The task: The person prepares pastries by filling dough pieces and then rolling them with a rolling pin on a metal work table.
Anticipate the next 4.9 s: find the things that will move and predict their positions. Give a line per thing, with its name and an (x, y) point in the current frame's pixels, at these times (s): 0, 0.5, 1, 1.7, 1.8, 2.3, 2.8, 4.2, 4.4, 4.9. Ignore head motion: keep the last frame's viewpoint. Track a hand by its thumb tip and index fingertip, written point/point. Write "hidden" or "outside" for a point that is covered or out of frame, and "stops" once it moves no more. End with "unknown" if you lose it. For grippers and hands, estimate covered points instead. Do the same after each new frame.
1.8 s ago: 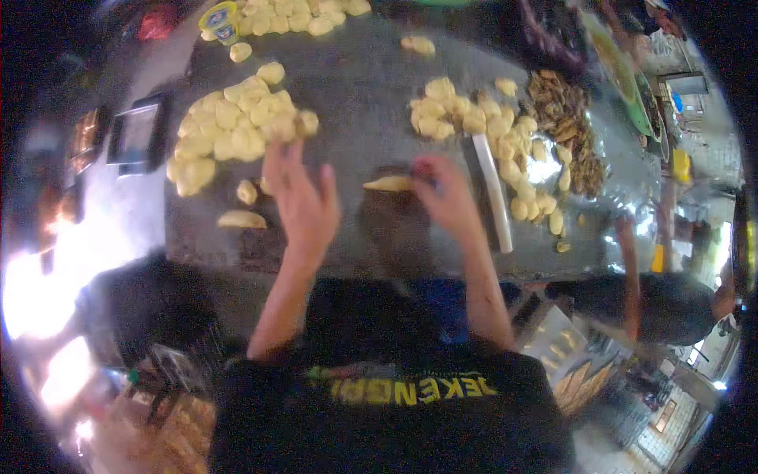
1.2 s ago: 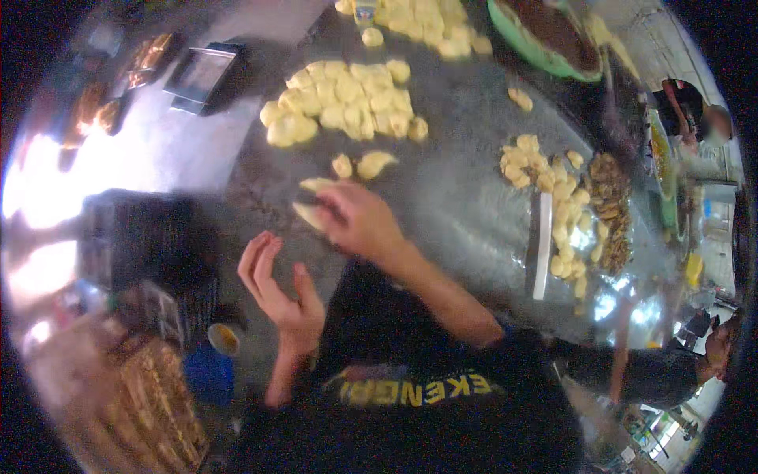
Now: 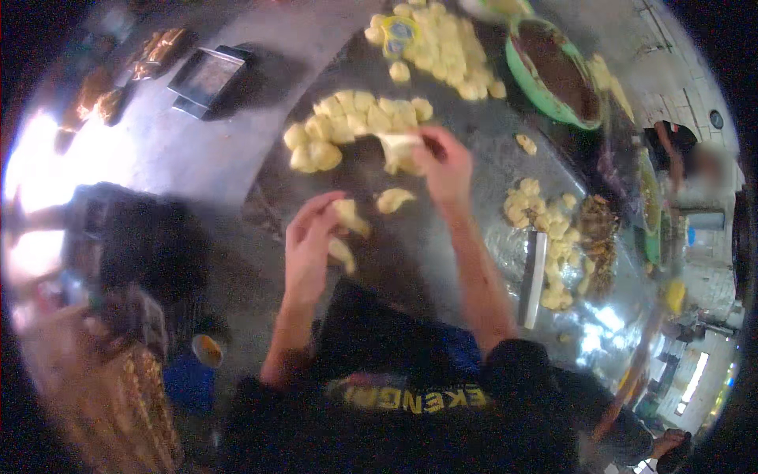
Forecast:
pale yellow pastry dough: (400, 147) (543, 222) (576, 312) (493, 314) (496, 316) (485, 306) (483, 293) (495, 247) (577, 134) (513, 189)
small dough lump: (347, 213) (422, 245) (487, 273) hidden hidden hidden hidden hidden hidden hidden
left hand: (335, 213)/(340, 196) (463, 197)/(470, 167) (490, 277)/(495, 250) (496, 319)/(501, 307) (497, 322)/(502, 307) (483, 299)/(485, 286) (478, 301)/(485, 276) (510, 259)/(506, 239) (500, 225)/(494, 168) (428, 212)/(439, 205)
right hand: (416, 147)/(411, 135) (574, 253)/(573, 232) (568, 322)/(579, 305) (494, 334)/(509, 322) (503, 332)/(519, 322) (539, 335)/(536, 330) (499, 316)/(499, 306) (537, 259)/(517, 237) (592, 144)/(572, 140) (547, 59)/(551, 71)

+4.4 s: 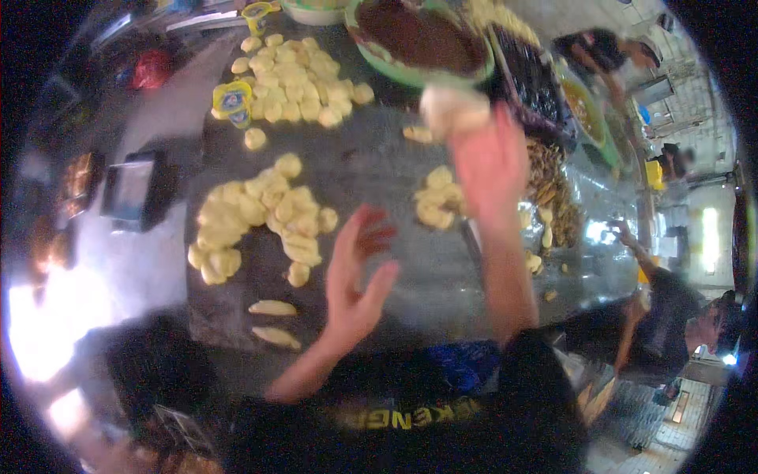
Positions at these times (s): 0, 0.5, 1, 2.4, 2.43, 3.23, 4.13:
pale yellow pastry dough: (452, 111) (406, 211) (366, 293) (436, 324) (433, 323) (433, 362) (401, 311)
left hand: (395, 268)/(362, 213) (330, 276)/(337, 263) (342, 273)/(359, 265) (412, 317)/(420, 306) (412, 317)/(419, 305) (436, 350)/(441, 339) (376, 309)/(375, 301)
right hand: (474, 116)/(451, 120) (402, 31)/(417, 39) (371, 264)/(358, 274) (549, 259)/(546, 253) (537, 268)/(531, 262) (442, 351)/(451, 341) (424, 307)/(425, 300)

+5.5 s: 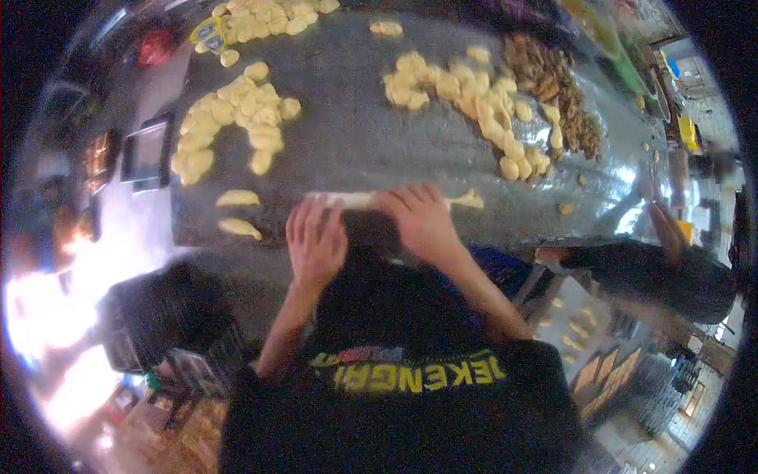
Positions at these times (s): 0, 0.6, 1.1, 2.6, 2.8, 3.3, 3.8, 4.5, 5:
white rolling pin: (370, 201) (386, 179) (390, 172) (371, 165) (374, 188) (368, 198) (369, 222) (365, 228) (368, 234)
left hand: (335, 225)/(331, 200) (351, 166)/(336, 133) (351, 151)/(339, 120) (345, 122)/(326, 90) (344, 173)/(328, 143) (334, 203)/(328, 175) (332, 229)/(332, 209) (333, 233)/(332, 206) (336, 235)/(333, 214)
right hand: (399, 212)/(383, 195) (423, 164)/(430, 136) (559, 198)/(568, 196) (421, 180)/(416, 160) (410, 204)/(407, 183) (414, 204)/(401, 186) (419, 228)/(406, 211) stops

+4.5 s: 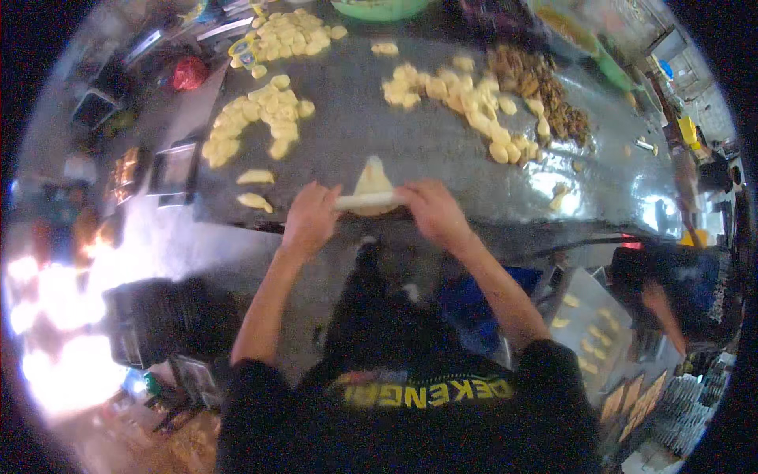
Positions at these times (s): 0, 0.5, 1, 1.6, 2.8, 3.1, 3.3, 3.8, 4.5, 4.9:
white rolling pin: (366, 200) (368, 204) (470, 134) stops
pale yellow pastry dough: (372, 186) (372, 186) (376, 189) (375, 180) (292, 179) stops
round yellow dough piece: hidden hidden hidden hidden hidden hidden hidden hidden (316, 150) (310, 171)
left hand: (339, 214)/(338, 188) (341, 215)/(338, 194) (355, 216)/(351, 198) (346, 165)/(327, 147) (247, 219)/(235, 204) (376, 176)/(406, 181) (407, 146)/(448, 163) (335, 187)/(348, 203) (314, 161)/(318, 149) (311, 178)/(312, 167)
right hand: (418, 204)/(403, 190) (419, 206)/(403, 190) (433, 196)/(432, 173) (399, 173)/(407, 163) (328, 167)/(328, 153) (455, 2)/outside outside (300, 26)/(295, 13) (315, 152)/(312, 139) (450, 59)/(455, 53)

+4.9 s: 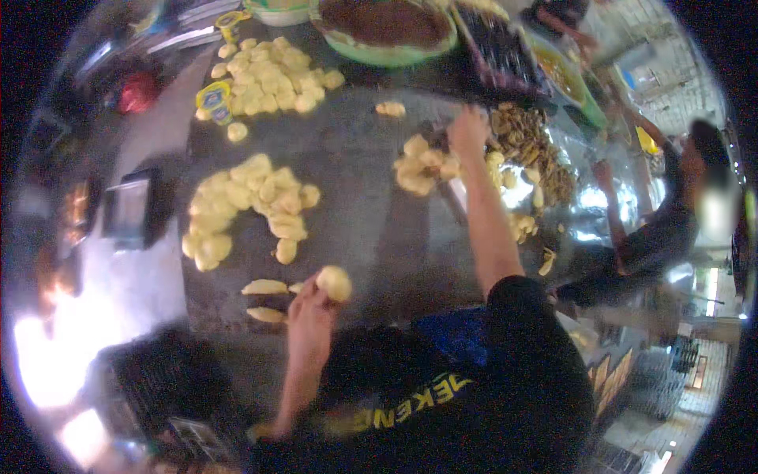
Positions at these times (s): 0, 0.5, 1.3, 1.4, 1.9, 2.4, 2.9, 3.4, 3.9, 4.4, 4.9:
round yellow dough piece: (333, 283) (337, 266) (339, 261) (352, 253) (394, 274) (494, 243) (535, 277) (484, 285) (423, 264) (424, 248) (424, 248)
small yellow dough piece: (471, 130) (468, 130) (469, 114) stops
pale oblong filling piece: hidden hidden hidden (502, 155) (466, 216) (497, 250) (529, 289) (478, 277) (502, 276) (481, 275) (479, 269)
round yellow dough piece: hidden hidden hidden hidden hidden hidden hidden hidden hidden (432, 188) (406, 271)
left hand: (338, 294)/(333, 277) (330, 276)/(333, 258) (332, 273)/(336, 254) (342, 265)/(346, 245) (381, 273)/(386, 256) (483, 236)/(483, 230) (516, 273)/(519, 257) (480, 289)/(469, 274) (414, 276)/(409, 238) (424, 195)/(421, 171) (395, 272)/(396, 257)
right hand: (455, 121)/(461, 113) (480, 131)/(481, 129) (486, 148)/(487, 140) (501, 164)/(504, 150) (469, 223)/(473, 212) (483, 280)/(483, 274) (543, 302)/(544, 292) (484, 288)/(489, 276) (509, 287)/(512, 278) (493, 291)/(496, 275) (441, 176)/(442, 157)

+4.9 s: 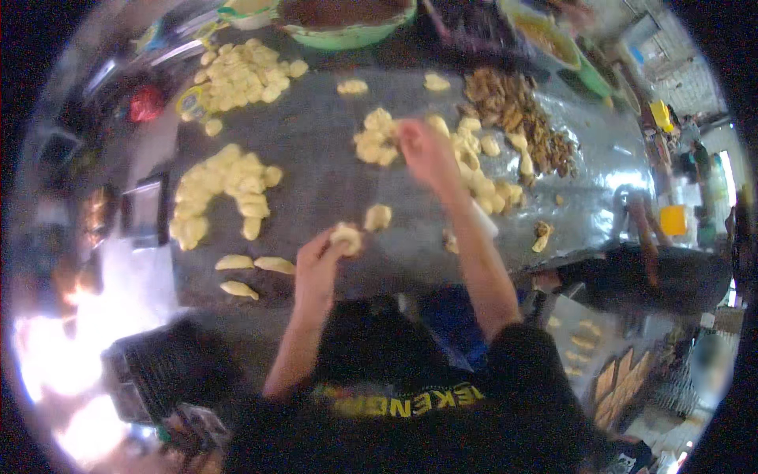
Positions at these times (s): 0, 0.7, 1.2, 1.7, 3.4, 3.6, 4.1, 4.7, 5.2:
round yellow dough piece: (346, 238) (283, 248) (360, 272) (305, 266) (317, 179) stops
pale oblong filling piece: hidden (304, 246) (387, 269) (521, 187) (448, 254) (492, 230) (448, 269) hidden hidden
round yellow dough piece: hidden hidden hidden hidden hidden (463, 150) (429, 253) (384, 252) (364, 241)
left hand: (347, 244)/(352, 230) (279, 261)/(284, 244) (375, 277)/(370, 260) (302, 267)/(305, 249) (468, 120)/(465, 117) (473, 162)/(475, 152) (428, 265)/(425, 244) (381, 259)/(382, 239) (374, 254)/(374, 233)
right hand: (399, 146)/(400, 127) (310, 252)/(299, 230) (383, 275)/(387, 258) (519, 191)/(515, 182) (450, 259)/(455, 242) (495, 240)/(502, 220) (462, 276)/(467, 253) (505, 228)/(502, 218) (383, 258)/(378, 237)

